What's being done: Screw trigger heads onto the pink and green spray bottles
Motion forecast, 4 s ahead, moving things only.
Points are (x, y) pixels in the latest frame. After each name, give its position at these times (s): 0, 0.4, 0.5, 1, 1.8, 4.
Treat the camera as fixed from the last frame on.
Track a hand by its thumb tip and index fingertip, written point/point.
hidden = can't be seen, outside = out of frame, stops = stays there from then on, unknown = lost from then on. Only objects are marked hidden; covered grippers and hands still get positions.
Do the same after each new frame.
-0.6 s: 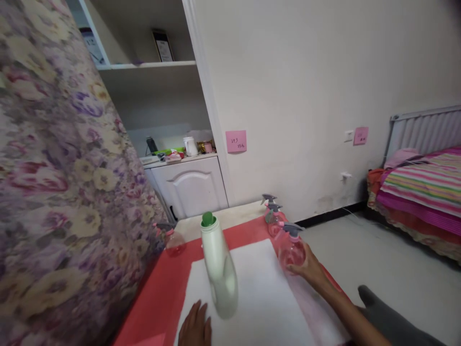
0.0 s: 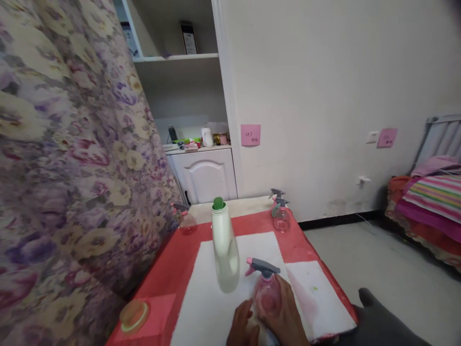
pink spray bottle body: (269, 297) (264, 305) (265, 306) (264, 305) (260, 301) hidden
grey and pink trigger head: (263, 267) (261, 272) (260, 273) (261, 272) (255, 269) (252, 271)
right hand: (266, 304)/(275, 277) (266, 313)/(275, 285) (266, 316)/(274, 287) (264, 310)/(274, 290) (259, 304)/(265, 281) unknown

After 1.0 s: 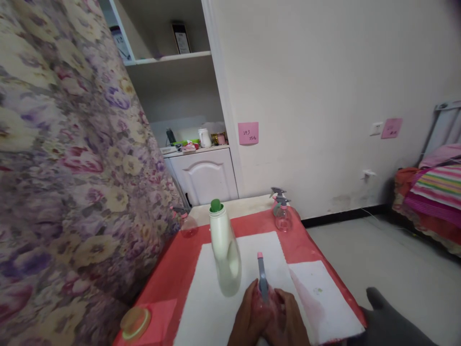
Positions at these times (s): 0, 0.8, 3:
grey and pink trigger head: (262, 275) (255, 272) (253, 275)
left hand: (265, 312)/(259, 282) (255, 296)/(252, 275) (261, 286)/(255, 278)
right hand: (266, 315)/(276, 293) (261, 308)/(267, 284) unknown

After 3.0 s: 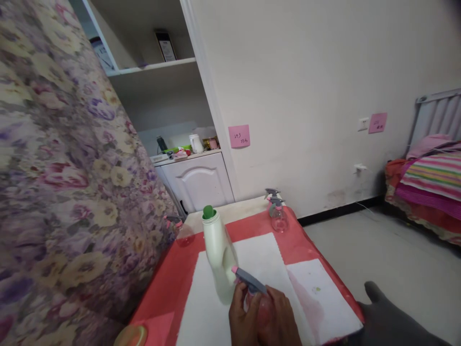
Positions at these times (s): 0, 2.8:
left hand: (258, 292)/(252, 284) (266, 292)/(260, 289)

